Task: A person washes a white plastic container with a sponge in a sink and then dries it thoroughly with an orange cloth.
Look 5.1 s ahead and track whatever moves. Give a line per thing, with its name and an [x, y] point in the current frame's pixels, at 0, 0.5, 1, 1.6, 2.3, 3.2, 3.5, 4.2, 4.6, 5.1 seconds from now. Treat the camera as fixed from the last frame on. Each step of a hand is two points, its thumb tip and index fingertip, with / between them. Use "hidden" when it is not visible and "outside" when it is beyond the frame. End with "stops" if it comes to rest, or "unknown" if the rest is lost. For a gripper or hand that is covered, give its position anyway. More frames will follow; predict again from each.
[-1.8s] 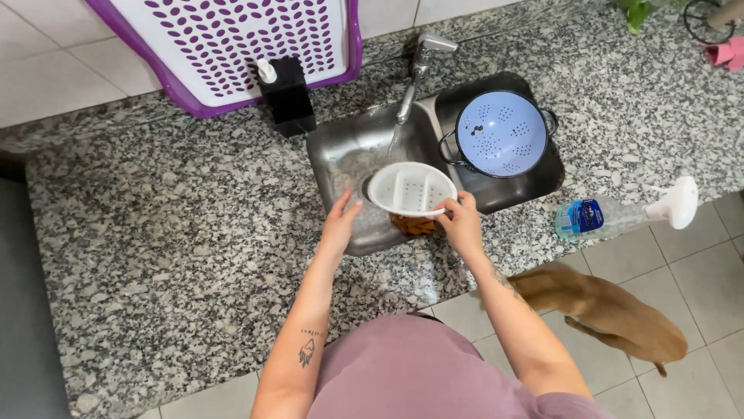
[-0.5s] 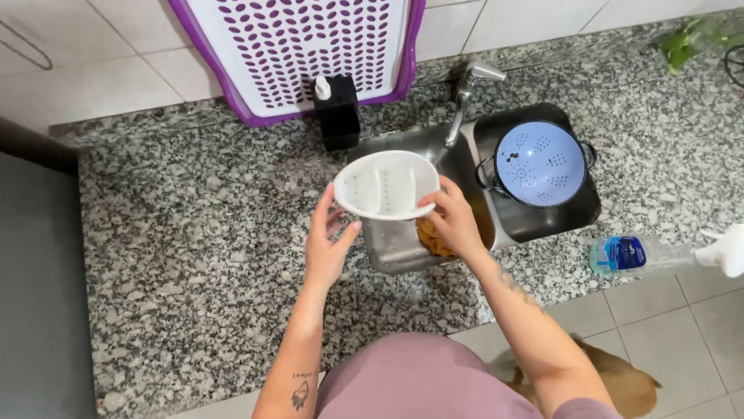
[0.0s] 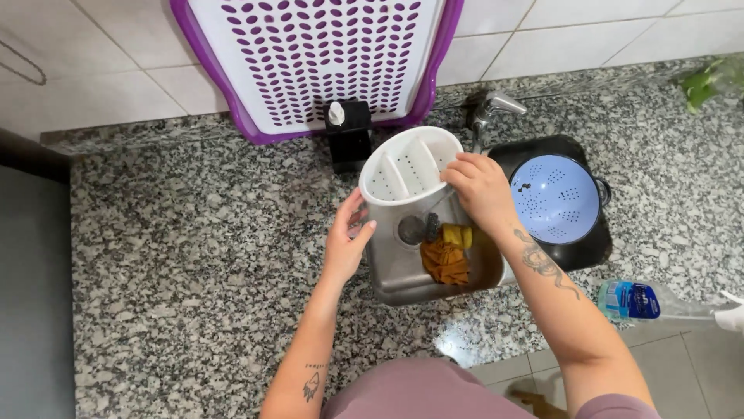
white plastic cutlery holder: [412, 168] [415, 235] [420, 265] [391, 232] [417, 269] [413, 264] stops
orange cloth: [445, 261] [445, 261] [439, 261] [433, 261] [455, 202] [426, 195] [420, 187] [421, 216] [436, 225] [468, 254]
left hand: [373, 224]/[356, 189] [339, 236]/[330, 220] [400, 287]/[408, 257] [380, 233]/[375, 231] [421, 297]/[414, 293] [422, 194]/[426, 179] [415, 208]/[396, 191] [412, 225]/[409, 216] [444, 234]/[436, 230] [459, 229]/[486, 227]
right hand: [449, 178]/[448, 180] [446, 258]/[448, 253] [453, 277]/[448, 261] [440, 281]/[433, 252] [462, 191]/[461, 192] [419, 212]/[421, 197] [424, 186]/[420, 181] [426, 220]/[423, 210] [432, 220]/[432, 214] [444, 264]/[442, 257]

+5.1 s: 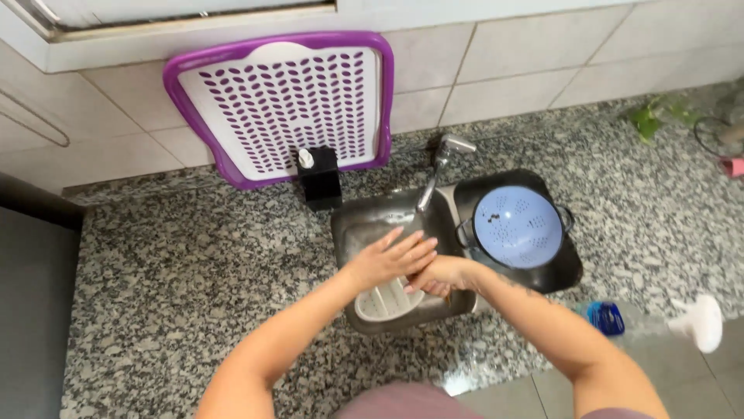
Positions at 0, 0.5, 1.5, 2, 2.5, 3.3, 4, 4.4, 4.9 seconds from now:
white plastic cutlery holder: [388, 299] [388, 299] [389, 299] [395, 288] [384, 272] [390, 274] [394, 270] [379, 257] [375, 232]
orange cloth: [421, 277] [428, 232] [429, 270] [471, 236] [458, 171] [469, 283] [482, 291] [461, 273] [400, 273]
left hand: [411, 254]/[434, 251] [422, 237]/[418, 235] [429, 306]/[419, 278] [402, 305]/[394, 307] [395, 293]/[389, 295] [360, 283]/[366, 279] [375, 290]/[390, 277] [407, 306]/[393, 272] [400, 275]/[400, 265]
right hand: [407, 291]/[408, 286] [420, 227]/[435, 231] [442, 253]/[443, 255] [455, 241]/[468, 233] [473, 183]/[476, 146] [458, 288]/[481, 280] [499, 277]/[502, 273] [490, 248]/[494, 248] [419, 261]/[423, 254]

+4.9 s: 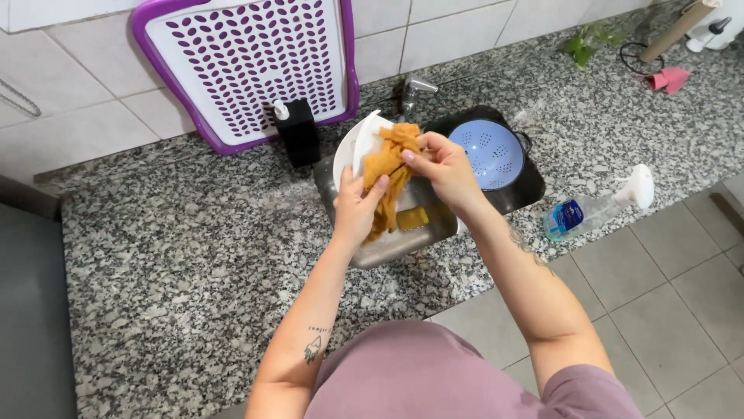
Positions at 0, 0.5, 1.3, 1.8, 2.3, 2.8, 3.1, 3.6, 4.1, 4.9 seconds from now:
white plastic cutlery holder: [359, 157] [365, 177] [348, 195] [364, 197] [364, 197] [364, 197] [364, 197] [371, 188] [395, 196] [403, 191]
orange cloth: [388, 172] [401, 183] [394, 180] [390, 181] [450, 108] [416, 170] [430, 198] [440, 230] [423, 216] [438, 216]
left hand: [388, 173]/[386, 172] [362, 181]/[372, 182] [363, 168]/[374, 181] [363, 168]/[349, 147] [330, 140]/[303, 120] [343, 161]/[348, 151] [386, 170]/[396, 147] [385, 205]/[351, 178] [409, 235]/[407, 194] [368, 189]/[380, 190]
right hand: [403, 153]/[406, 149] [409, 165]/[411, 135] [408, 161]/[413, 135] [434, 156]/[433, 156] [476, 154]/[527, 88] [462, 159]/[469, 158] [440, 175]/[441, 157] [452, 215]/[453, 204] [409, 195]/[425, 184] [441, 186]/[453, 187]

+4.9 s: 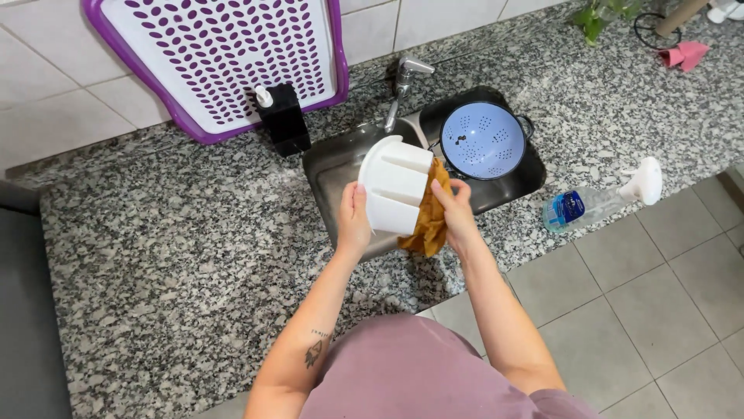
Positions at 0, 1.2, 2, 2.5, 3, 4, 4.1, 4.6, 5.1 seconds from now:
white plastic cutlery holder: [394, 186] [362, 178] [364, 182] [357, 183] [368, 208] [358, 175] [359, 176] [362, 174] [377, 192]
orange cloth: [431, 212] [391, 175] [399, 171] [386, 222] [388, 170] [388, 184] [400, 181] [392, 197] [436, 182]
left hand: [356, 186]/[369, 186] [357, 193]/[367, 206] [349, 191]/[362, 209] [315, 183]/[332, 194] [363, 205]/[373, 219] [345, 192]/[358, 211] [360, 198]/[368, 213] [343, 190]/[354, 204] [396, 218]/[377, 225]
right hand: [435, 181]/[448, 180] [389, 160]/[390, 130] [405, 144]/[396, 127] [391, 249]/[379, 241] [393, 171]/[378, 139] [369, 222]/[374, 184] [385, 178]/[393, 141] [371, 216]/[379, 175] [411, 124]/[384, 129]

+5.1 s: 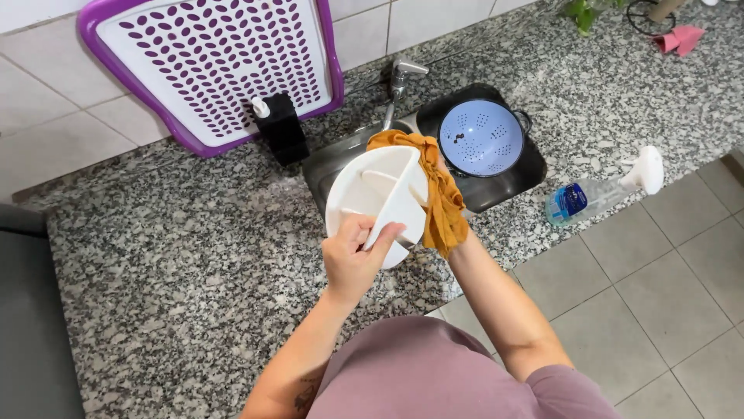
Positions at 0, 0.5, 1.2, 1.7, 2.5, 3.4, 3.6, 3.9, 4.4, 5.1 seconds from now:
white plastic cutlery holder: [378, 200] [391, 204] [393, 188] [366, 218] [394, 226] [383, 207] [375, 204] [352, 199] [390, 187] [405, 216]
orange cloth: [436, 186] [450, 218] [440, 234] [423, 215] [446, 213] [374, 220] [372, 227] [387, 254] [443, 244] [467, 173]
left hand: [397, 225]/[379, 233] [365, 208]/[354, 222] [402, 220]/[388, 227] [406, 250]/[401, 255] [383, 295]/[331, 183] [393, 213]/[365, 183] [384, 253]/[350, 207] [365, 228]/[312, 188] [430, 254]/[433, 208] [356, 198]/[362, 232]
right hand: [407, 131]/[381, 137] [407, 162]/[380, 155] [398, 221]/[381, 220] [411, 202]/[401, 207] [420, 193]/[418, 181] [372, 270]/[363, 201] [383, 258]/[351, 210] [407, 271]/[391, 229] [449, 196]/[423, 185] [436, 184]/[437, 173]

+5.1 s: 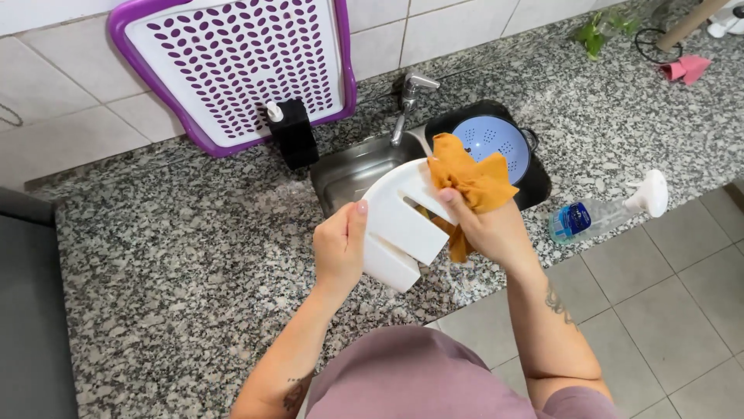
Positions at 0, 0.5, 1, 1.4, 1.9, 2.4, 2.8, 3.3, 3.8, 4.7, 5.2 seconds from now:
white plastic cutlery holder: [407, 221] [381, 202] [372, 192] [368, 192] [362, 207] [359, 195] [375, 212] [370, 206] [234, 177] [237, 164] [237, 164]
orange cloth: [470, 183] [445, 158] [423, 187] [400, 207] [394, 195] [408, 159] [442, 219] [415, 258] [418, 251] [296, 208] [421, 272]
left hand: [360, 201]/[364, 235] [369, 223]/[375, 249] [372, 221]/[380, 243] [357, 210]/[366, 238] [356, 219]/[369, 235] [401, 230]/[374, 248] [345, 222]/[327, 255] [367, 218]/[354, 245] [241, 190]/[231, 189] [188, 354]/[185, 349] [359, 244]/[357, 239]
right hand: [438, 192]/[440, 182] [362, 251]/[374, 221] [418, 172]/[409, 156] [372, 227]/[378, 206] [379, 215]/[386, 185] [394, 153]/[385, 165] [413, 172]/[390, 190] [391, 224]/[381, 218] [388, 262]/[384, 253] [269, 217]/[287, 210] [400, 287]/[405, 267]

